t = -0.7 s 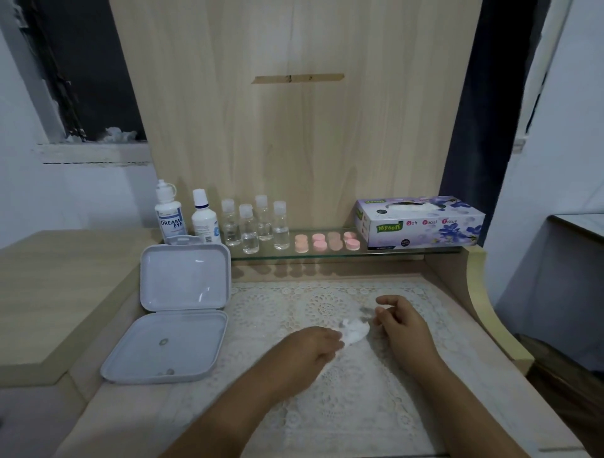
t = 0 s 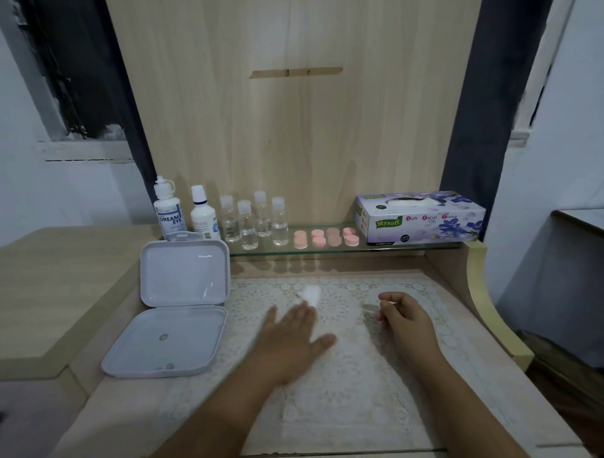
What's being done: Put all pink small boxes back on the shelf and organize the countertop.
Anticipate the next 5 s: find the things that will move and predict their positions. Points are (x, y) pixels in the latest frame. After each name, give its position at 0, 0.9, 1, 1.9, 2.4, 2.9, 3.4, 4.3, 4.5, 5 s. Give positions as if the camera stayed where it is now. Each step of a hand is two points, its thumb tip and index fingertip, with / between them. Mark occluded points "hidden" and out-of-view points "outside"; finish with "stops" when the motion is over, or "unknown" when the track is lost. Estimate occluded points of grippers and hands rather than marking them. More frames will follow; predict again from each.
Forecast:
crumpled white tissue: (311, 297) (292, 282) (280, 286) (285, 331) (345, 334) (304, 285) (321, 342) (350, 351) (279, 306) (369, 322)
left hand: (332, 335)/(312, 303) (324, 311)/(295, 287) (316, 318)/(282, 293) (328, 397)/(294, 334) (380, 400)/(359, 347) (342, 311)/(314, 288) (351, 425)/(334, 353) (342, 407)/(338, 378) (306, 345)/(285, 311) (405, 382)/(378, 330)

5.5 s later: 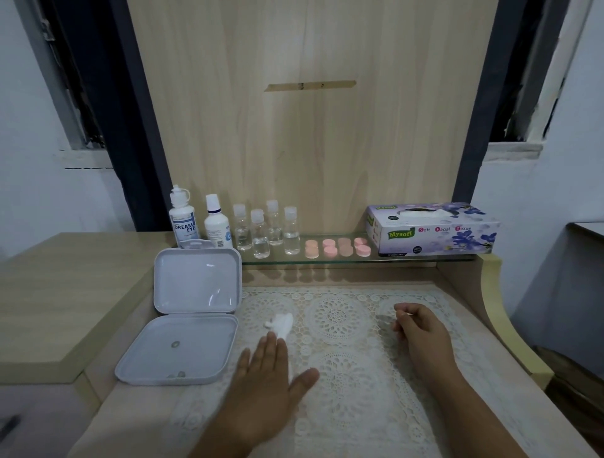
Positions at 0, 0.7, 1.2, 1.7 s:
crumpled white tissue: (280, 327) (333, 325) (298, 359) (279, 393)
left hand: (316, 372)/(283, 329) (312, 359)/(324, 328) (292, 370)/(292, 365) (276, 390)/(280, 378)
right hand: (400, 312)/(392, 308) (398, 312)/(391, 310) (384, 323)/(380, 317) (300, 383)/(289, 366)

